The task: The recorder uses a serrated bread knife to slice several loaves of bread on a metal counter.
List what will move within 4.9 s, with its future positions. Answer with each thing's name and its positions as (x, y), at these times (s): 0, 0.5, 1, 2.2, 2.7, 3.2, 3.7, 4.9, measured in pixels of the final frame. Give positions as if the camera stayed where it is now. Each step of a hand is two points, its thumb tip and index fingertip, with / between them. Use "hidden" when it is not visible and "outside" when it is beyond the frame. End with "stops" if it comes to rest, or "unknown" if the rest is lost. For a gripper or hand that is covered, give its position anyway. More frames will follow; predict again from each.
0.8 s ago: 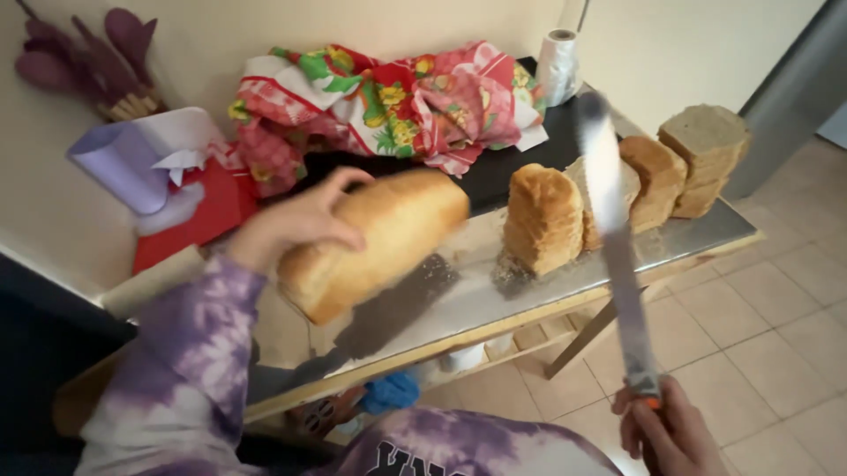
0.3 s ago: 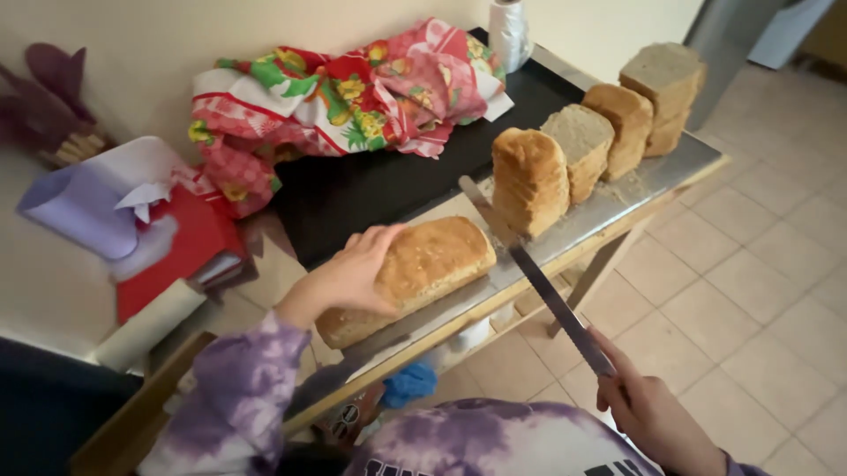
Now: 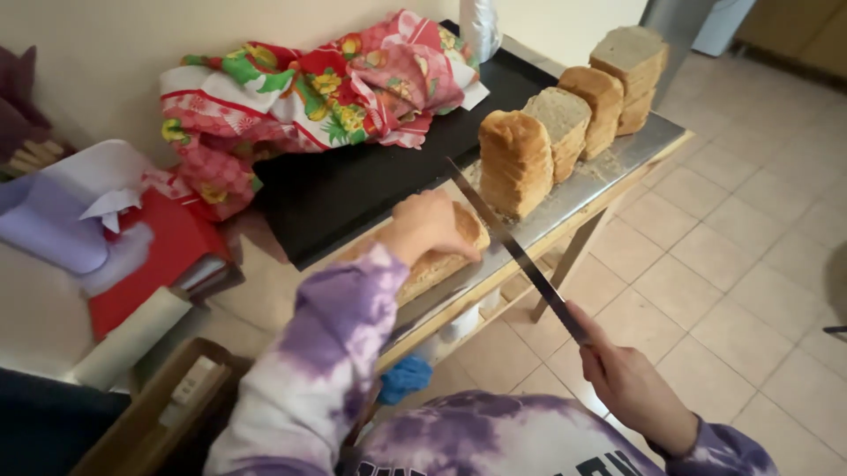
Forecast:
golden loaf of bread: (413, 262) (398, 261) (396, 256) (395, 258) (396, 257) (396, 262) (397, 259) (403, 258)
serrated bread knife: (524, 262) (508, 257) (498, 248) (521, 284) (520, 287) (500, 273) (493, 261) (533, 257)
left hand: (475, 260)/(439, 210) (469, 264)/(443, 222) (469, 262)/(444, 219) (469, 261)/(469, 205) (468, 261)/(468, 204) (468, 259)/(462, 208) (467, 254)/(458, 202) (463, 258)/(424, 192)
right hand: (586, 357)/(574, 297) (563, 351)/(553, 290) (558, 335)/(542, 274) (593, 376)/(566, 309) (588, 378)/(559, 308) (573, 362)/(548, 299) (568, 344)/(542, 285) (600, 356)/(584, 286)

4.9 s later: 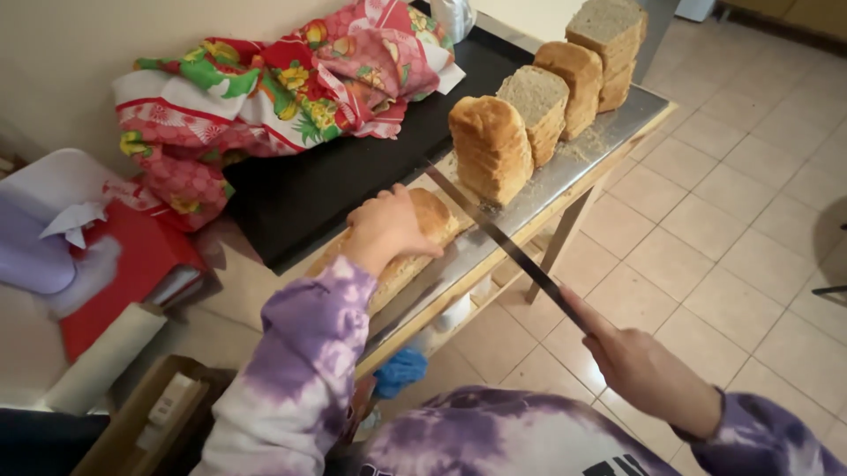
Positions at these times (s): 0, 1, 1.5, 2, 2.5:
serrated bread knife: (511, 250) (474, 234) (462, 234) (460, 243) (462, 248)
right hand: (581, 347)/(562, 277) (550, 314)/(523, 252) (554, 316)/(518, 255) (548, 318)/(511, 260) (552, 324)/(514, 264)

